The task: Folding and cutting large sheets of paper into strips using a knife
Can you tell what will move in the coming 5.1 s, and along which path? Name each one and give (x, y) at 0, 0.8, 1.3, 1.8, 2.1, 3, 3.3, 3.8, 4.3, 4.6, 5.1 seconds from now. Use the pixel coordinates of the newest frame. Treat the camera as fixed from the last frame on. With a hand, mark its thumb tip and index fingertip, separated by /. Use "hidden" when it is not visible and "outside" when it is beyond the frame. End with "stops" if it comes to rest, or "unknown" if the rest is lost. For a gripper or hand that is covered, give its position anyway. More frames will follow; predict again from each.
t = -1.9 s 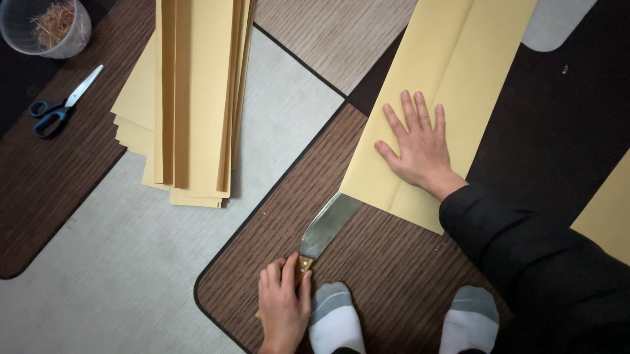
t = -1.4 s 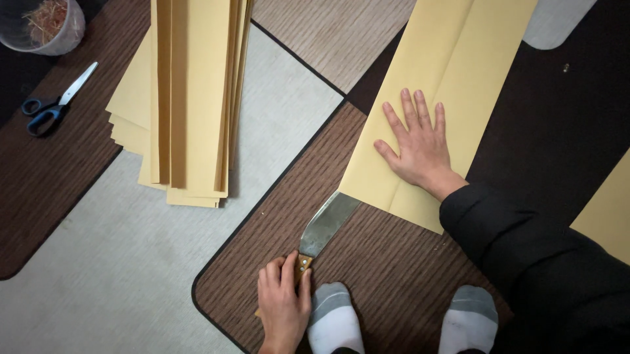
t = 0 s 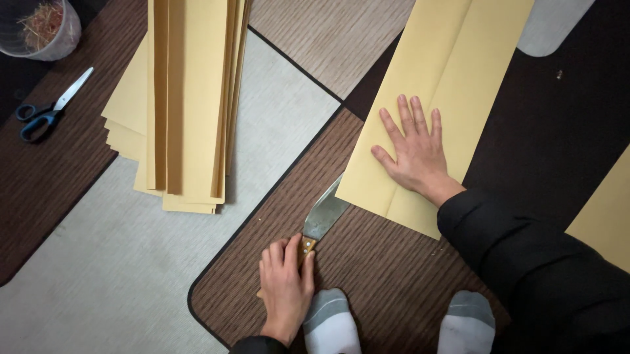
wooden-handled knife: (316, 226) (316, 231) (317, 229) (318, 224) (320, 216) (327, 193) (328, 186) (325, 185) (325, 185) (323, 188) (320, 198)
long folded yellow paper sheet: (440, 88) (438, 95) (433, 98) (432, 100) (431, 100) (435, 90) (435, 90) (434, 90) (425, 97) (423, 100) (423, 101)
left hand: (311, 256)/(298, 235) (311, 261)/(296, 241) (312, 258)/(299, 237) (314, 253)/(300, 233) (316, 244)/(302, 224) (322, 220)/(309, 200) (322, 213)/(310, 193) (360, 227)/(360, 202) (348, 224)/(348, 192) (315, 216)/(301, 193) (312, 225)/(299, 204)
right hand: (375, 148)/(385, 110) (371, 165)/(381, 125) (370, 171)/(385, 127) (370, 175)/(386, 130) (369, 175)/(387, 129) (369, 176)/(388, 129) (369, 176)/(385, 130) (372, 138)/(382, 114) (385, 65)/(397, 27) (386, 66)/(399, 28) (388, 62)/(404, 24)

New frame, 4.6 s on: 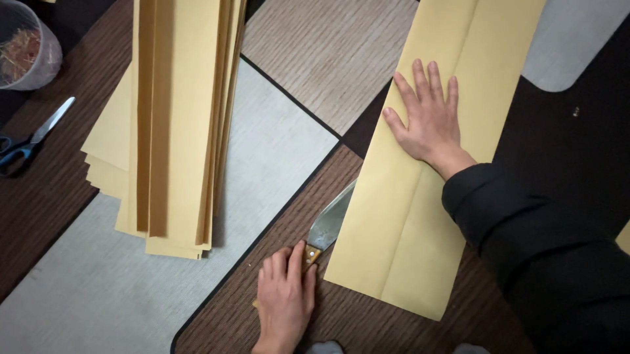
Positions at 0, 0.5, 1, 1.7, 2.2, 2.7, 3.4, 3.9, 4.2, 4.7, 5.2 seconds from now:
wooden-handled knife: (322, 233) (319, 243) (321, 229) (326, 198) (331, 172) (336, 149) (338, 145) (338, 145) (338, 145) (340, 156) (343, 149)
long folded yellow paper sheet: (426, 146) (426, 147) (425, 145) (426, 146) (425, 145) (427, 143) (429, 137) (436, 127) (432, 141) stops
left hand: (313, 267)/(299, 242) (311, 277)/(296, 253) (313, 262)/(300, 238) (317, 231)/(304, 207) (320, 204)/(309, 180) (324, 181)/(315, 156) (380, 192)/(378, 165) (377, 189)/(376, 161) (351, 175)/(347, 146) (331, 185)/(319, 161) (332, 179)/(321, 155)
right hand: (387, 111)/(400, 73) (390, 107)/(405, 70) (393, 105)/(406, 68) (394, 103)/(409, 67) (394, 101)/(411, 64) (395, 99)/(415, 59) (392, 100)/(409, 67) (412, 29)/outside (413, 30)/outside (418, 27)/outside (421, 24)/outside

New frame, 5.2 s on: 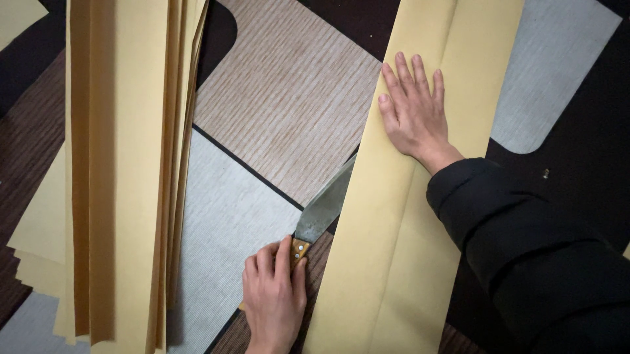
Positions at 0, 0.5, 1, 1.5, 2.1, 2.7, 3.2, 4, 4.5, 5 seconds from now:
wooden-handled knife: (312, 224) (317, 204) (320, 187) (326, 168) (334, 143) (339, 145) (343, 126) (352, 94) (356, 75) (358, 57)
long folded yellow paper sheet: (404, 213) (404, 213) (405, 207) (407, 201) (413, 195) (413, 192) (417, 189) (419, 186) (420, 185) (419, 181)
left hand: (301, 262)/(288, 236) (304, 242)/(293, 215) (307, 222)/(294, 197) (315, 202)/(303, 177) (321, 176)/(310, 152) (327, 177)/(313, 153) (331, 158)/(320, 133) (343, 130)/(329, 107) (347, 111)/(333, 88) (348, 93)/(335, 70)
right hand: (383, 98)/(388, 65) (385, 97)/(391, 64) (386, 97)/(398, 59) (390, 98)/(403, 56) (392, 98)/(409, 53) (390, 100)/(408, 53) (393, 99)/(411, 52) (391, 100)/(407, 54) stops

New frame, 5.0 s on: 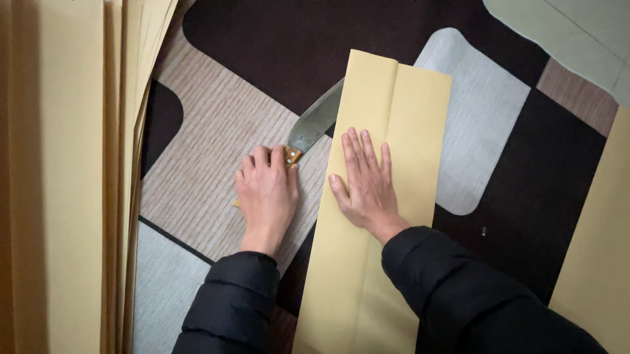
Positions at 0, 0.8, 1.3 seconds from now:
wooden-handled knife: (304, 135) (311, 106) (281, 129)
left hand: (296, 170)/(282, 151) (302, 142)/(287, 127) (279, 164)/(262, 149)
right hand: (333, 176)/(345, 136) (332, 177)/(344, 137) (326, 165)/(338, 153)

